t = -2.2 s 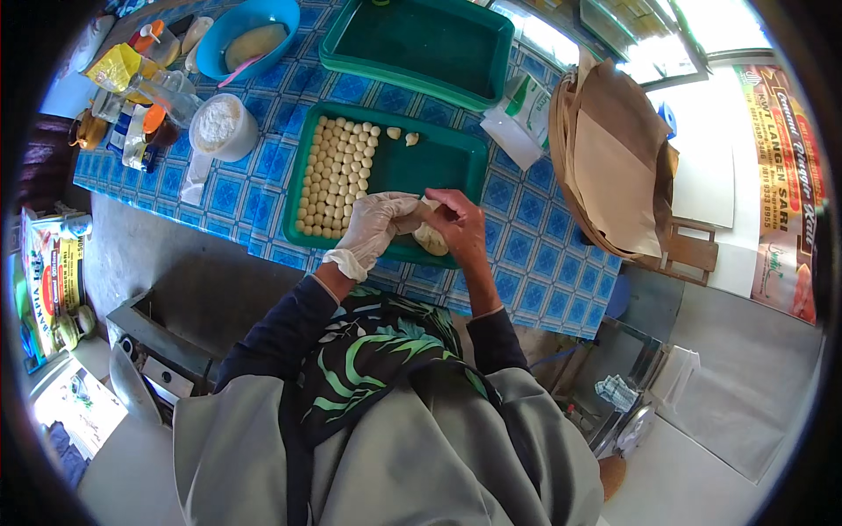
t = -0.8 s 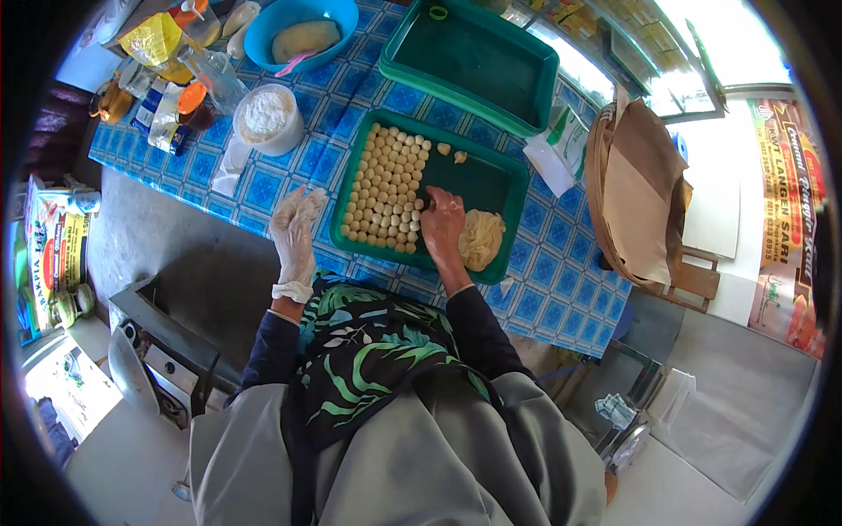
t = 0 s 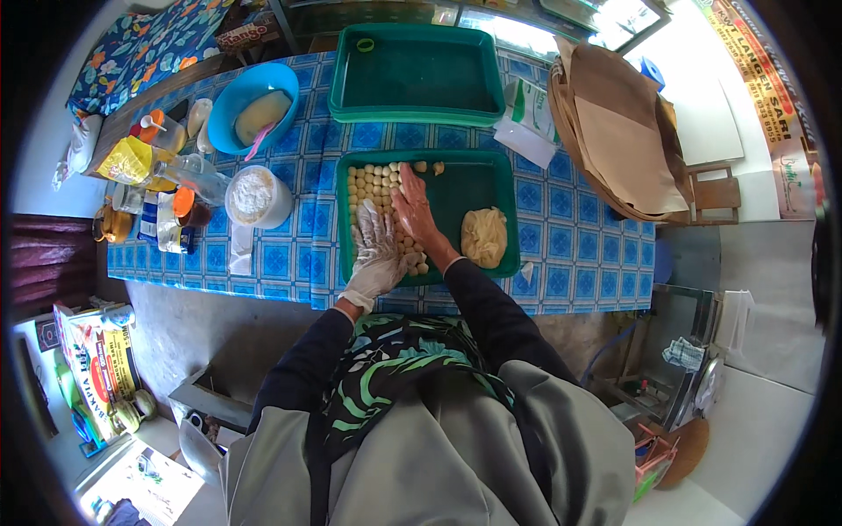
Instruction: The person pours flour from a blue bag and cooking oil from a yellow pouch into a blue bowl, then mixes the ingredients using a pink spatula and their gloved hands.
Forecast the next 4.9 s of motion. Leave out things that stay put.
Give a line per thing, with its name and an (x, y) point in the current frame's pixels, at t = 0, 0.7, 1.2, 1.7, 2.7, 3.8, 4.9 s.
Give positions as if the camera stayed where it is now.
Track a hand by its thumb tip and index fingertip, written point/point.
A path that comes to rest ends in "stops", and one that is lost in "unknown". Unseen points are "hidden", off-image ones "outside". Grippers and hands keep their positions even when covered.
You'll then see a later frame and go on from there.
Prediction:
clear glass bottle: (197, 176) (197, 176) (197, 176) (197, 176) (197, 176) (200, 192) (105, 279)
left hand: (415, 251)/(384, 214) (383, 198)/(379, 165) (333, 213)/(321, 190) (321, 275)/(316, 261) (301, 344)/(277, 344) (186, 340)/(193, 334) (139, 277)/(131, 276)
right hand: (391, 190)/(402, 162) (414, 175)/(403, 163) (396, 182)/(383, 174) (431, 240)/(425, 231) (365, 242)/(360, 237) (180, 174)/(192, 173) (98, 299)/(99, 275)

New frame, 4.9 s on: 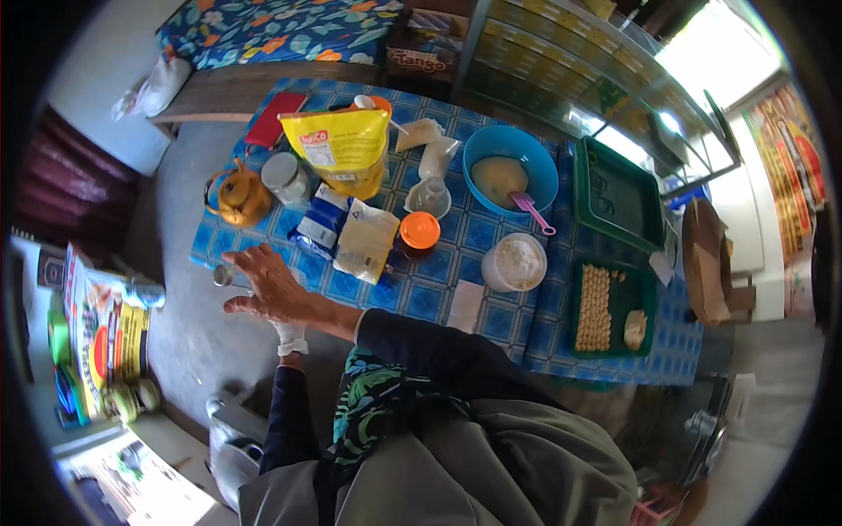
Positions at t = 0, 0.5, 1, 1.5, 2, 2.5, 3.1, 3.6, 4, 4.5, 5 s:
clear glass bottle: (250, 277) (233, 225) (243, 213) (228, 209) (245, 212) stops
left hand: (290, 290)/(266, 280) (262, 226)/(237, 224) (270, 210)/(257, 215) (266, 216)/(231, 221) (270, 303)/(240, 304) (340, 318)/(332, 304) (312, 351)/(309, 348) (369, 368)/(366, 367) (338, 358)/(335, 356) (402, 353)/(395, 352) (392, 348)/(390, 344)
right hand: (234, 304)/(237, 267) (424, 303)/(423, 302) (448, 317)/(448, 316) (457, 379)/(455, 375) (466, 379)/(466, 377) (466, 363)/(468, 362) (446, 411)/(442, 412) (438, 429)/(437, 431) (447, 427)/(444, 428) (471, 433)/(467, 434) (472, 436)/(474, 439)

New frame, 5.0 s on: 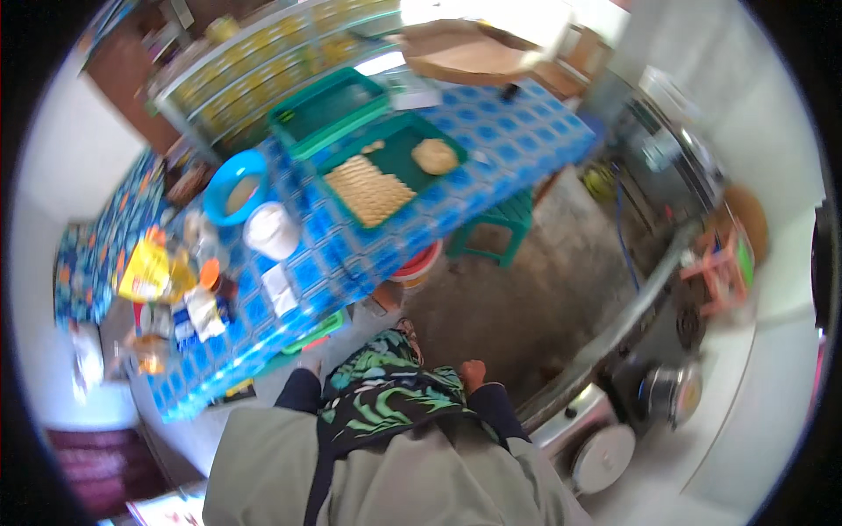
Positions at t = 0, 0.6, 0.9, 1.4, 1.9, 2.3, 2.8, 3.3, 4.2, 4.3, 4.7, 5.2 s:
pink spatula: (284, 182) (284, 182) (284, 182) (284, 182) (284, 182) (284, 182) (284, 182) (284, 182) (284, 182) (285, 180) (338, 104) (368, 110)
large smooth dough lump: (241, 193) (241, 193) (241, 193) (241, 193) (241, 193) (241, 193) (241, 193) (241, 193) (241, 193) (241, 193) (241, 193) (267, 180)
left hand: (337, 352)/(337, 350) (361, 355)/(355, 357) (382, 384)/(388, 388) (385, 371)/(391, 374) (410, 412)/(408, 416) (356, 402)/(365, 404) (319, 280)/(293, 277) (327, 273)/(330, 275) (290, 282)/(282, 288) (282, 278)/(278, 282) (269, 260)/(269, 257) (267, 198)/(262, 212)
right hand: (473, 369)/(479, 370) (510, 315)/(515, 313) (525, 305)/(524, 300) (522, 272)/(517, 266) (492, 270)/(486, 266) (492, 279)/(488, 278) (529, 285)/(529, 287) (563, 226)/(564, 222) (301, 174)/(308, 174) (292, 185)/(301, 182) (347, 113)/(349, 111) (294, 200)/(268, 193)

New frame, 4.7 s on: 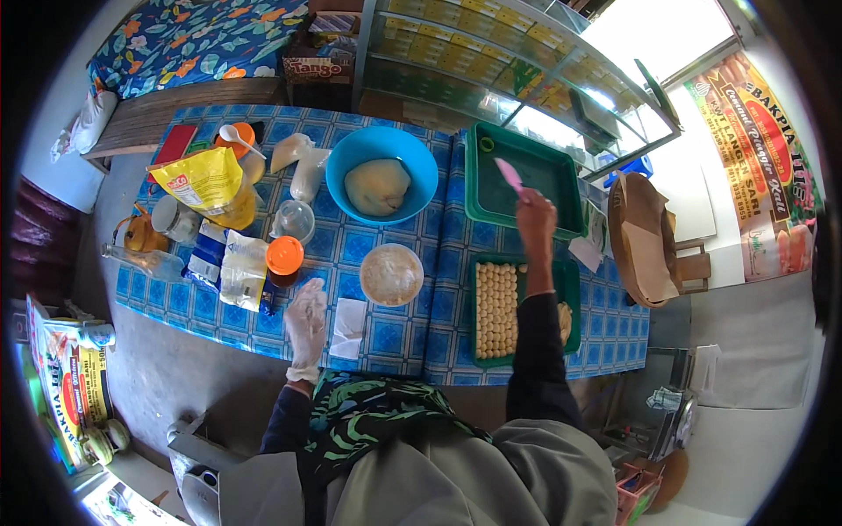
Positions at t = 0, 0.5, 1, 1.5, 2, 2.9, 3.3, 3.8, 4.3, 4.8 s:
pink spatula: (514, 181) (524, 206) stops
large smooth dough lump: (376, 187) (373, 180) (388, 177) (382, 177) (386, 180) (562, 204) (554, 203) stops
blue mixing bowl: (382, 175) (382, 175) (381, 177) (380, 178) (386, 180) (403, 180) (403, 180) (392, 172) (466, 207) (461, 309)
white tub of flour: (391, 275) (391, 275) (391, 275) (391, 275) (391, 275) (391, 275) (391, 275) (391, 275) (390, 273) (382, 207)
left hand: (320, 296)/(318, 284) (358, 204)/(333, 199) (346, 214)/(329, 199) (342, 214)/(334, 199) (354, 212)/(338, 196) (369, 204)/(362, 210) (342, 212)/(326, 208) (360, 312)/(361, 303) (365, 277)/(383, 267) (342, 219)/(375, 208)
right hand: (513, 199)/(514, 194) (375, 211)/(352, 176) (397, 165)/(395, 160) (369, 192)/(370, 158) (385, 173)/(391, 163) (575, 200)/(574, 198) (562, 209)/(562, 205) (420, 197)/(421, 197) (506, 260)/(504, 248) (499, 357)/(499, 341)

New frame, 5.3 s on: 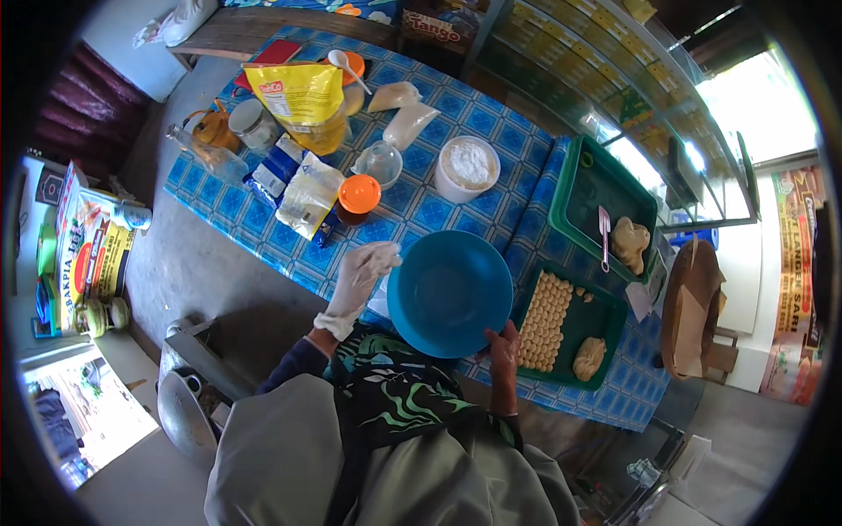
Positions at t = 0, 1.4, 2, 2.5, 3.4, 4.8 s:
small orange plastic cup: (359, 193) (359, 193) (359, 192) (319, 253) (349, 251) (352, 247)
white, pale yellow and blue flour bag: (311, 197) (311, 197) (311, 197) (311, 197) (309, 196) (521, 107)
left hand: (389, 251)/(398, 244) (324, 227)/(325, 221) (315, 244)/(319, 241) (297, 262)/(305, 258) (309, 216)/(303, 217) (273, 202)/(277, 207)
right hand: (492, 328)/(494, 320) (406, 185)/(397, 178) (362, 189)/(366, 186) (322, 244)/(326, 243) (355, 265)/(367, 245) (547, 117)/(550, 118)

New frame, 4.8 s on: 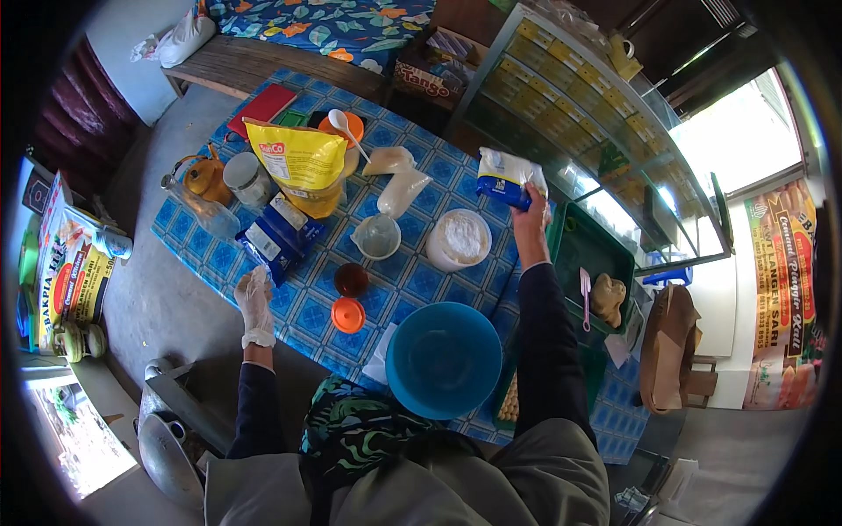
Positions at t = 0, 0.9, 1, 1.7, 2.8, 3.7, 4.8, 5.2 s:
white, pale yellow and blue flour bag: (509, 178) (474, 206) stops
dark blue flour bag: (279, 235) (270, 234) (273, 235) (249, 244) (472, 198) (481, 208) (481, 199) (489, 191)
left hand: (263, 265)/(268, 270) (261, 248)/(259, 243) (261, 252)/(260, 246) (226, 255)/(228, 243) (448, 188)/(446, 183) (239, 376)/(240, 369) (282, 305)/(286, 302) (348, 262)/(350, 262)
right hand: (532, 185)/(534, 184) (521, 260)/(523, 254) (522, 264)/(525, 259) (531, 328)/(531, 321) (518, 426)/(518, 420) (491, 359)/(504, 349) (497, 227)/(503, 225) (517, 208)/(528, 207)

